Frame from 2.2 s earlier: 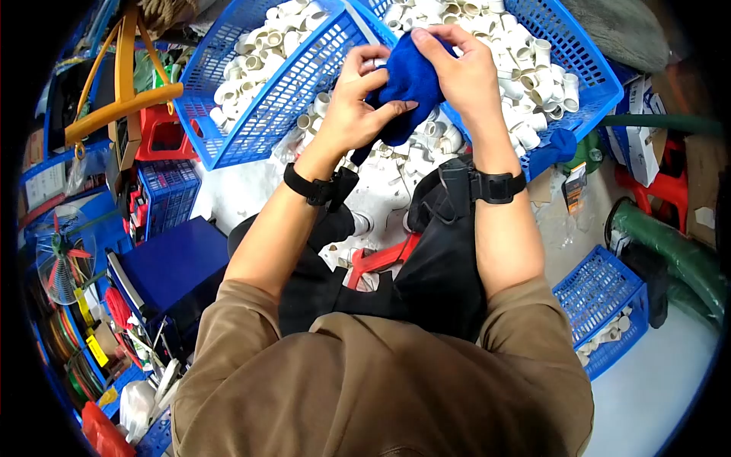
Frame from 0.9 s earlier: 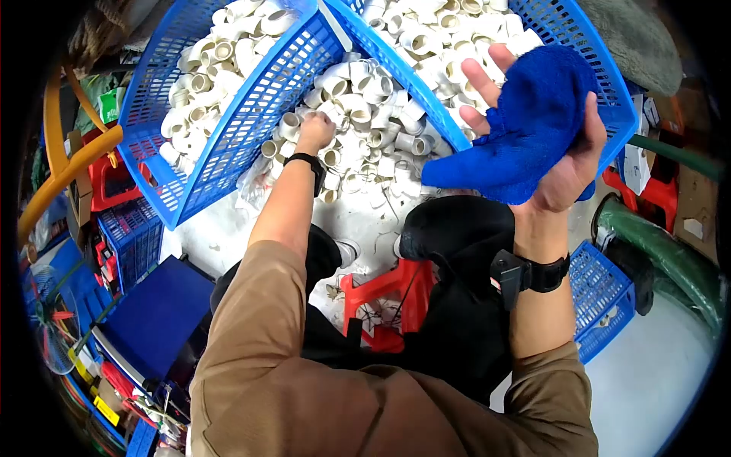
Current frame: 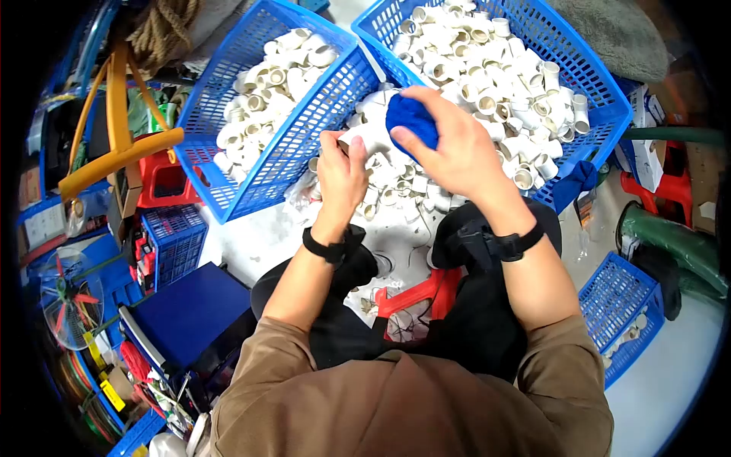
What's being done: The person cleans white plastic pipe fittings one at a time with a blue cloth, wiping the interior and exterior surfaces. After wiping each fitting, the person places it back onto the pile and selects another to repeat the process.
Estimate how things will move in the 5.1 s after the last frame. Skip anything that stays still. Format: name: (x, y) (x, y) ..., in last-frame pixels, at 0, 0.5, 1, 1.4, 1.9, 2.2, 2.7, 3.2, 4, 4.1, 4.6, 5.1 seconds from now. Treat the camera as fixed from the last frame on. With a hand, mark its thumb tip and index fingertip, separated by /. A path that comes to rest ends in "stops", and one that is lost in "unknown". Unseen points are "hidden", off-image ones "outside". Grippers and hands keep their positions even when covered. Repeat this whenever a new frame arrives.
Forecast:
blue cloth: (411, 120) (402, 205) (447, 240) (565, 167) (516, 235) (485, 249) (461, 241) (449, 256) (490, 264) (450, 294) (499, 201) (465, 288)
white plastic trap pipe fitting: (368, 128) (352, 154) (377, 170) (452, 215) (433, 187) (420, 151) (389, 161) (384, 272) (382, 236) (365, 249) (421, 327) (396, 290)
left hand: (359, 134)/(346, 134) (329, 181)/(340, 190) (339, 202)/(344, 197) (433, 268)/(392, 233) (356, 202)/(435, 201) (402, 191)/(362, 174) (327, 201)/(391, 177) (341, 239)/(382, 212) (341, 226)/(314, 208) (370, 244)/(343, 221) (381, 339)/(360, 278) (378, 287)/(351, 252)
right hand: (399, 130)/(411, 91) (388, 218)/(396, 180) (425, 242)/(451, 215) (549, 166)/(582, 133) (540, 227)/(522, 172) (462, 265)/(502, 203) (447, 259)/(478, 185) (437, 242)/(420, 200) (474, 285)/(473, 247) (438, 308)/(433, 292) (488, 204)/(501, 166) (433, 288)/(439, 237)

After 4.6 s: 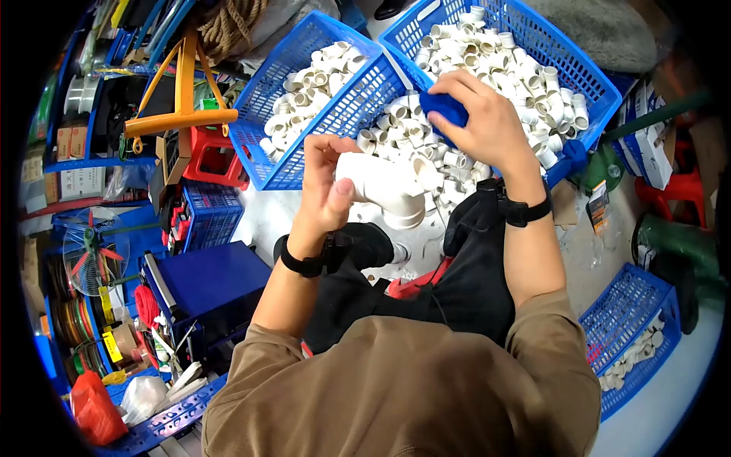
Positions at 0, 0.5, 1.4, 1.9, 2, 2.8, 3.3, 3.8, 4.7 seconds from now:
blue cloth: (443, 112) (432, 191) (410, 176) (366, 147) (370, 155) (506, 86) (507, 71) (480, 68) (399, 113)
white plastic trap pipe fitting: (383, 186) (373, 174) (359, 153) (338, 120) (364, 132) (424, 40) hidden hidden hidden
left hand: (349, 176)/(344, 143) (356, 154)/(343, 135) (325, 134)/(365, 130) (344, 124)/(329, 138) (363, 146)/(357, 150) (395, 45)/(411, 55) (413, 132)/(404, 130) (413, 125)/(407, 125) (353, 128)/(362, 135)
right hand: (435, 113)/(439, 88) (402, 177)/(412, 152) (376, 140)/(395, 131) (366, 155)/(379, 151) (377, 144)/(392, 143) (554, 74)/(520, 55) (541, 60)/(513, 46) (504, 50)/(481, 42) (402, 83)/(399, 80)

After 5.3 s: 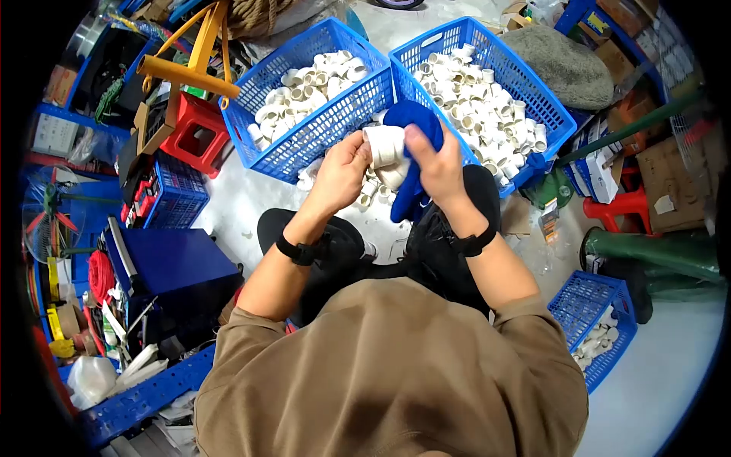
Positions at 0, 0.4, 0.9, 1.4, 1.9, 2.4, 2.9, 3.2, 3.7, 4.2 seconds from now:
blue cloth: (416, 143) (402, 175) (350, 201) (354, 185) (367, 164) (366, 164) (343, 206) (365, 151) (373, 180) (339, 202)
white plastic curved pipe fitting: (386, 153) (364, 162) (332, 160) (319, 180) (328, 184) (334, 186) (321, 162) (328, 177) (305, 161) (316, 168)
left hand: (373, 139)/(385, 135) (352, 156)/(361, 156) (305, 152)/(332, 137) (287, 153)/(310, 138) (299, 151)/(316, 144) (305, 160)/(317, 153) (300, 148)/(293, 143) (326, 166)/(315, 149) (260, 149)/(281, 134) (303, 143)/(342, 142)
right hand: (405, 128)/(407, 115) (382, 184)/(391, 140) (335, 218)/(340, 175) (331, 152)/(339, 153) (371, 171)/(374, 150) (361, 171)/(368, 151) (333, 206)/(343, 188) (352, 157)/(367, 140) (363, 185)/(373, 167) (327, 223)/(338, 180)

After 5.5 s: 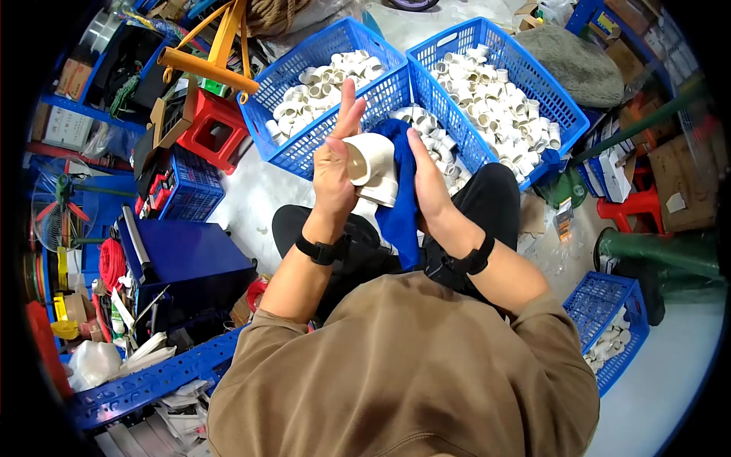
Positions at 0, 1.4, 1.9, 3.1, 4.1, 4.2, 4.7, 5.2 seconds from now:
blue cloth: (400, 189) (420, 154) (413, 103) (421, 114) (441, 122) (450, 120) (452, 146) (436, 158)
white plastic tee pipe fitting: hidden hidden hidden hidden (420, 135) (424, 141) (389, 161) (380, 170)
left hand: (331, 135)/(363, 92) (310, 142)/(317, 152) (322, 126)/(321, 131) (351, 144)/(335, 147) (401, 111)/(391, 128) (405, 112)/(394, 131) (399, 126)/(408, 144) (389, 134)/(402, 160)
right hand: (413, 126)/(376, 137) (437, 111)/(408, 127) (425, 68)/(400, 84) (423, 100)/(419, 109) (440, 101)/(428, 115) (450, 100)/(436, 112) (456, 170)/(432, 119) (428, 168)/(421, 131)

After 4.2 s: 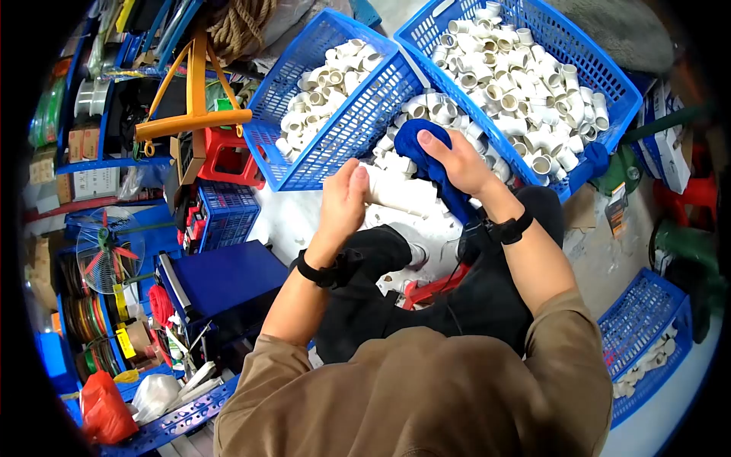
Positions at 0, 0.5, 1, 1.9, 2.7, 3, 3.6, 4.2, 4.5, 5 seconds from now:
blue cloth: (428, 158) (421, 217) (405, 229) (381, 175) (402, 181) (414, 136) (432, 140) (430, 188) (430, 210) (406, 156)
white plastic tee pipe fitting: (400, 192) (352, 234) (351, 236) (354, 185) (372, 153) (382, 157) (395, 158) (410, 177) (410, 174) (362, 136)
left hand: (362, 162)/(360, 182) (358, 184)/(378, 199) (356, 187)/(380, 214) (335, 164)/(349, 185) (337, 175)/(357, 154) (375, 170)/(369, 169) (372, 175)/(404, 172) (418, 203)/(391, 147) (416, 191)/(383, 153) (367, 132)/(346, 138)
right hand: (420, 133)/(411, 144) (428, 250)/(387, 181) (395, 245)/(379, 195) (373, 198)/(380, 162) (416, 156)/(401, 140) (400, 153)/(404, 116) (442, 136)/(426, 126) (434, 125)/(389, 149) (437, 122)/(390, 142) (413, 143)/(409, 131)

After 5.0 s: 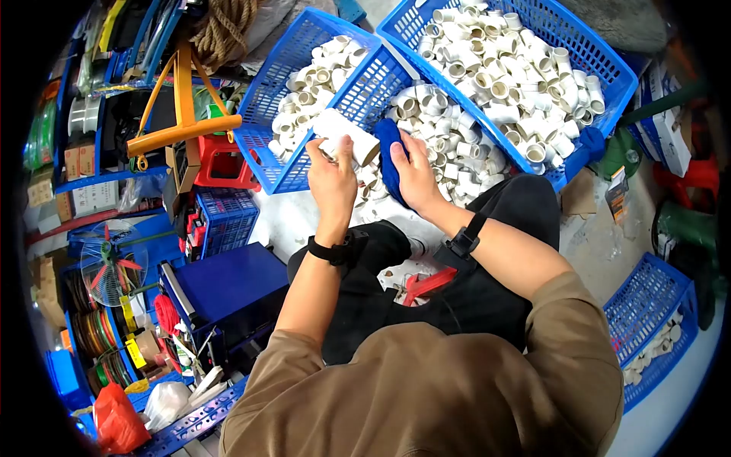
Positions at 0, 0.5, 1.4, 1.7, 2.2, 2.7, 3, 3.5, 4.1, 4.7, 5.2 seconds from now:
blue cloth: (389, 154) (400, 194) (411, 192) (418, 170) (398, 124) (458, 109) (450, 98) (484, 83) (462, 78) (450, 82) (359, 123)
white plastic tee pipe fitting: (344, 137) (366, 159) (378, 127) (367, 125) (392, 159) (422, 103) (425, 34) hidden hidden hidden hidden
white plastic trap pipe fitting: hidden hidden hidden hidden hidden hidden hidden hidden hidden (332, 115) (347, 141)
left hand: (347, 134)/(328, 140) (360, 155)/(346, 152) (378, 148)/(362, 133) (348, 143)/(365, 134) (378, 166)/(373, 146) (425, 104)/(426, 114) (405, 52)/(414, 60) (406, 124)/(397, 113) (400, 101)/(395, 109) (347, 125)/(351, 136) (365, 151)/(364, 165)
right hand: (395, 141)/(393, 128) (395, 136)/(379, 145) (398, 138)/(378, 160) (405, 119)/(383, 133) (406, 124)/(397, 117) (489, 73)/(454, 68) (477, 69)/(443, 66) (518, 68)/(484, 43) (492, 65)/(458, 51) (485, 67)/(446, 51) (358, 138)/(360, 112)

